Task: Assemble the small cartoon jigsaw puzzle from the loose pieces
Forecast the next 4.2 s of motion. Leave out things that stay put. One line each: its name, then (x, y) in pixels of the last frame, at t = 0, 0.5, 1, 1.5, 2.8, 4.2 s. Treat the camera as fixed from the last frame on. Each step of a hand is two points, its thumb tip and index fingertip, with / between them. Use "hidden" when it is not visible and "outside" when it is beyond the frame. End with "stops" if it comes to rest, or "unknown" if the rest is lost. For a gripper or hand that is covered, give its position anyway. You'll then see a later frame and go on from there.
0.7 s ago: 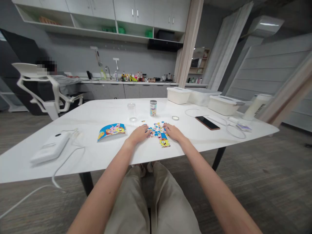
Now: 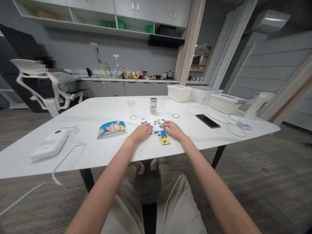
left hand: (152, 130)/(153, 129) (152, 129)/(153, 126) (148, 128)/(148, 127) (148, 131)/(148, 131) stops
right hand: (163, 128)/(161, 128) (167, 127)/(163, 126) (171, 127)/(165, 126) (170, 127)/(165, 126) (169, 127)/(164, 127) (169, 131)/(165, 129)

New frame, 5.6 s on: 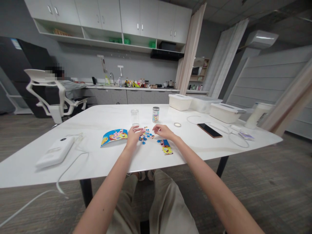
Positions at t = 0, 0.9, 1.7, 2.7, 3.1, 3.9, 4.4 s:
pink jigsaw piece: (145, 131) (150, 133) (152, 137) (153, 137) (153, 137) (154, 139) (158, 146)
small pink and blue jigsaw piece: (154, 130) (152, 132) (154, 136) (155, 136) (155, 135) (156, 137) hidden
left hand: (145, 131)/(139, 127) (151, 133)/(146, 129) (154, 137)/(151, 133) (154, 136)/(151, 133) (154, 137)/(151, 134) (156, 140)/(153, 137) (160, 146)/(158, 142)
right hand: (157, 133)/(153, 131) (152, 132)/(152, 134) (153, 136)/(154, 138) (154, 135)/(155, 138) (155, 134)/(155, 138) (153, 137)/(156, 136) (159, 136)/(161, 138)

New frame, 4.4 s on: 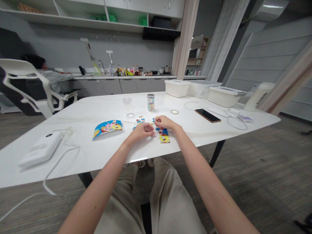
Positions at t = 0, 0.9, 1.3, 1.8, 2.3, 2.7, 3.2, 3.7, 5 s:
left hand: (156, 134)/(154, 131) (155, 135)/(155, 132) (154, 134)/(155, 132) (155, 133)/(155, 132) (155, 132)/(155, 130) (156, 133)/(154, 133) (155, 134)/(155, 135) (154, 140)/(160, 139) (155, 139)/(157, 136)
right hand: (155, 124)/(157, 126) (157, 126)/(158, 129) (155, 127)/(157, 129) (155, 125)/(157, 128) (155, 125)/(157, 128) (155, 125)/(156, 128) (155, 125)/(156, 128) (167, 135)/(161, 135) (168, 137)/(160, 136)

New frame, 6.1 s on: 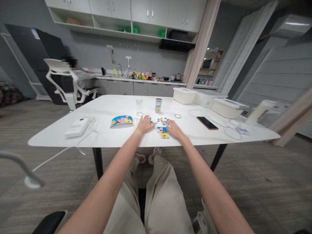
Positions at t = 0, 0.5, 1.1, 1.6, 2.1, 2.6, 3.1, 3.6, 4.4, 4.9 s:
right hand: (167, 127)/(166, 121) (163, 123)/(162, 121) (164, 122)/(162, 121) (163, 122)/(160, 120) (161, 123)/(159, 122) (162, 123)/(160, 122) (165, 123)/(163, 122) (169, 122)/(165, 121) (163, 123)/(160, 123) (165, 123)/(161, 122)

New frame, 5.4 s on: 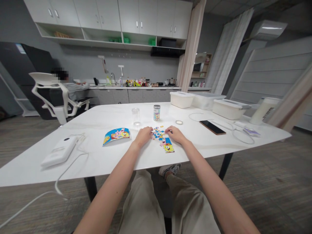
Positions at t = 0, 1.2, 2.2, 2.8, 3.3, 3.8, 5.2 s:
left hand: (150, 133)/(153, 132) (149, 134)/(151, 134) (149, 135)/(151, 133) (149, 134)/(151, 133) (139, 132)/(143, 131) (144, 132)/(145, 134) (147, 132)/(145, 131)
right hand: (168, 132)/(165, 133) (162, 135)/(159, 136) (163, 133)/(160, 133) (169, 131)/(164, 130) (170, 132)/(166, 132) (169, 132)/(166, 132) (159, 129)/(157, 128)

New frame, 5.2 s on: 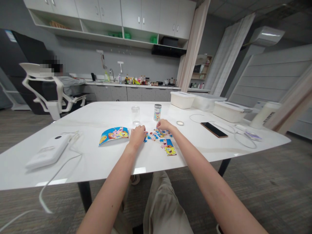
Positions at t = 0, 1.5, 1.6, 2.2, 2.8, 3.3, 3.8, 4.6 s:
small multicolored jigsaw piece: (157, 129) (161, 138) (161, 138) (161, 139) (161, 140) (159, 136) (162, 137) (161, 139)
left hand: (146, 132)/(145, 131) (160, 147)/(161, 147) (161, 148)/(162, 147) stops
right hand: (159, 129)/(156, 128) (163, 141)/(160, 138) (163, 141)/(160, 138) (163, 143)/(159, 140) (163, 144)/(159, 140) (163, 140)/(159, 137) (162, 140)/(162, 140) (162, 141)/(162, 139)

